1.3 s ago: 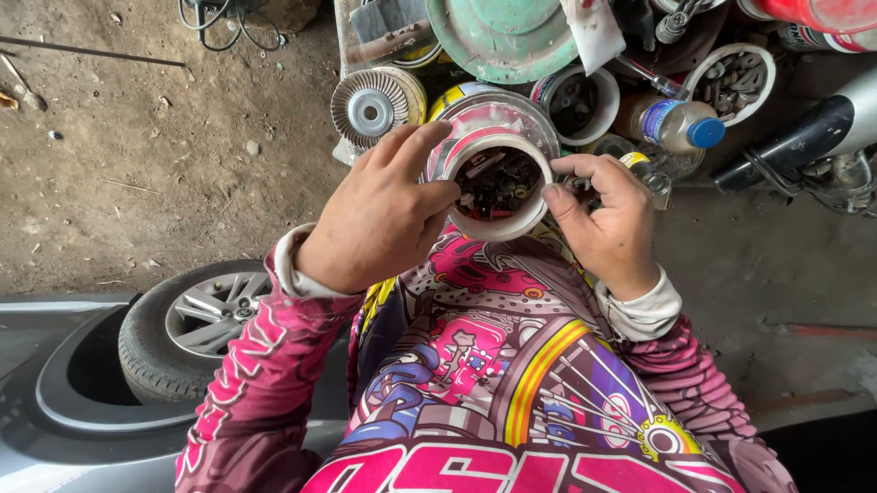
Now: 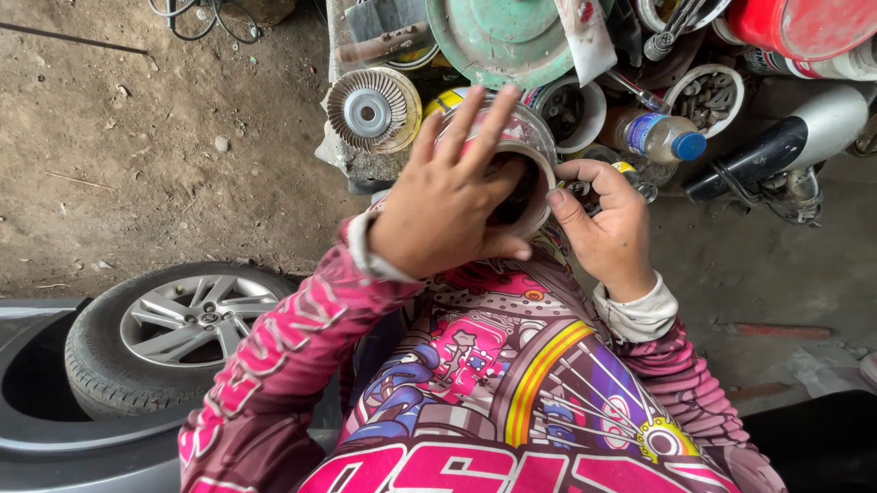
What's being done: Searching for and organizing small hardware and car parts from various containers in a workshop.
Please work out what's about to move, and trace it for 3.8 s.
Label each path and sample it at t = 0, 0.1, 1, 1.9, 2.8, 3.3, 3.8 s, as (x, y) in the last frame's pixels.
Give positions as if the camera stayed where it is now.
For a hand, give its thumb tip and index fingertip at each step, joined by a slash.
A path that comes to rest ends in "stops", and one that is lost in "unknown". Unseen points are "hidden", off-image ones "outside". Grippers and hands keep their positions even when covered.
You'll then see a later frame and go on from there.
left hand: (528, 254)/(503, 181) (528, 249)/(506, 177) (473, 256)/(469, 199) (521, 262)/(510, 173) (483, 195)/(482, 173) (483, 215)/(472, 202) (500, 185)/(485, 178)

